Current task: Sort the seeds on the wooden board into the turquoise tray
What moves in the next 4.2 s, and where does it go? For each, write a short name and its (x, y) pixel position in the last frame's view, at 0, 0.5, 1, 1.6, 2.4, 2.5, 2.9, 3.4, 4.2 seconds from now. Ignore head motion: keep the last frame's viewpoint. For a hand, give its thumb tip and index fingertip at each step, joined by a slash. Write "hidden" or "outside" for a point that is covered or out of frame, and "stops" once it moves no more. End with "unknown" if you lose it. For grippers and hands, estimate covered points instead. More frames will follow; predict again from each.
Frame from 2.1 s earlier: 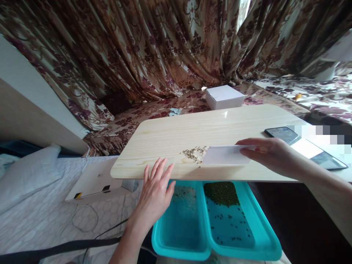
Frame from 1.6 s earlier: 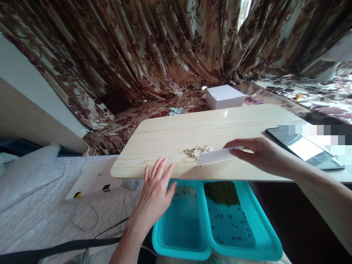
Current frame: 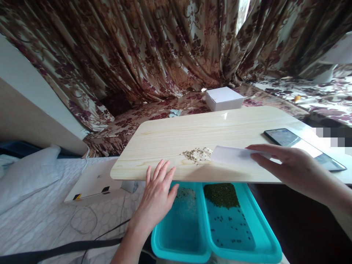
white paper card: (234, 156) (227, 156) (227, 155) (228, 154) (226, 156) (226, 156) (226, 156) (227, 159) (224, 164)
right hand: (253, 155)/(244, 152) (240, 152)/(232, 150) (241, 152)/(232, 149) (242, 150)/(233, 147) (238, 150)/(229, 148) (238, 150)/(229, 149) (239, 151)/(230, 150) (240, 153)/(231, 153) (240, 158)/(231, 158)

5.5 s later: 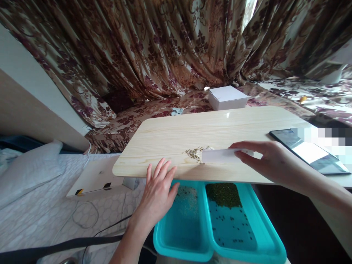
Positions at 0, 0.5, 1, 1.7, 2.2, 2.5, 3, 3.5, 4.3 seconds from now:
white paper card: (223, 155) (222, 156) (219, 154) (204, 157) (213, 154) (215, 154) (216, 155) (216, 155) (201, 156)
right hand: (236, 150)/(226, 151) (236, 151)/(226, 151) (232, 150)/(223, 149) (217, 151)/(208, 151) (223, 148)/(217, 148) (226, 148)/(219, 148) (228, 149)/(222, 150) (228, 150)/(221, 151) (211, 150)/(204, 151)

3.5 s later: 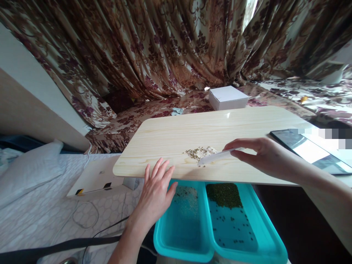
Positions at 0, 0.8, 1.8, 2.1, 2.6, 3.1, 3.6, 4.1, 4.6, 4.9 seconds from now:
white paper card: (217, 155) (202, 156) (230, 177) (245, 166) (226, 161) (222, 157) (219, 156) (213, 156) (200, 159) (189, 165)
right hand: (230, 150)/(222, 151) (212, 150)/(205, 151) (243, 164)/(236, 169) (263, 165)/(250, 164) (240, 157)/(228, 153) (234, 153)/(223, 149) (232, 154)/(221, 150) (226, 156)/(215, 153) (214, 154)/(206, 154) (202, 155)/(193, 157)

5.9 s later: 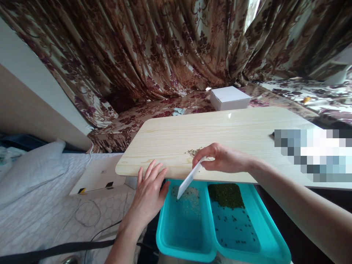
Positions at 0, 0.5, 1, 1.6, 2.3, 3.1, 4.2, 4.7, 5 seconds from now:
white paper card: (190, 177) (233, 184) (245, 158) (225, 165) (232, 178) (228, 182) (222, 177) (214, 181) (209, 189)
left hand: (165, 179)/(168, 170) (173, 179)/(177, 170) (175, 177)/(179, 171) (175, 177)/(179, 171) (175, 177)/(179, 172) (175, 177)/(178, 171) stops
right hand: (202, 165)/(193, 168) (252, 178)/(242, 178) (260, 160)/(246, 154) (242, 168)/(229, 161) (246, 191)/(231, 170) (245, 193)/(229, 174) (238, 186)/(224, 171) (229, 194)/(216, 176) (227, 202)/(211, 182)

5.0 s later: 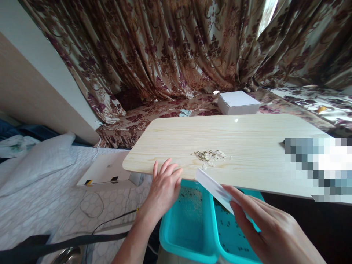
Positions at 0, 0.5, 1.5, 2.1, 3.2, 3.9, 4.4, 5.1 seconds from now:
white paper card: (217, 191) (216, 175) (239, 155) (236, 159) (245, 165) (248, 167) (247, 166) (250, 166)
left hand: (178, 177)/(184, 174) (169, 178)/(174, 170) (176, 178)/(182, 172) stops
right hand: (234, 206)/(219, 184) (234, 185)/(218, 173) (266, 162)/(250, 158) (257, 162)/(242, 159) (266, 170)/(250, 167) (270, 174)/(254, 166) (265, 171)/(251, 164) (269, 168)/(255, 162)

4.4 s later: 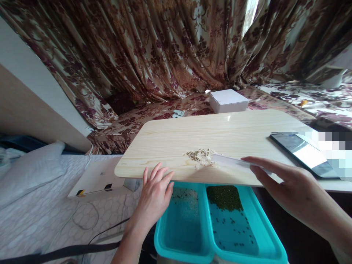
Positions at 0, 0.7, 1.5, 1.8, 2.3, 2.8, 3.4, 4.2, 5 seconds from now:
white paper card: (234, 163) (238, 163) (235, 165) (238, 168) (233, 167) (236, 164) (232, 166) (228, 166) (225, 167)
right hand: (250, 167)/(238, 161) (253, 164)/(242, 158) (250, 165)/(240, 159) (253, 167)/(242, 159) (249, 166)/(238, 161) (252, 165)/(241, 159) (247, 166)/(236, 161) (245, 169)/(232, 165) (243, 168)/(230, 165)

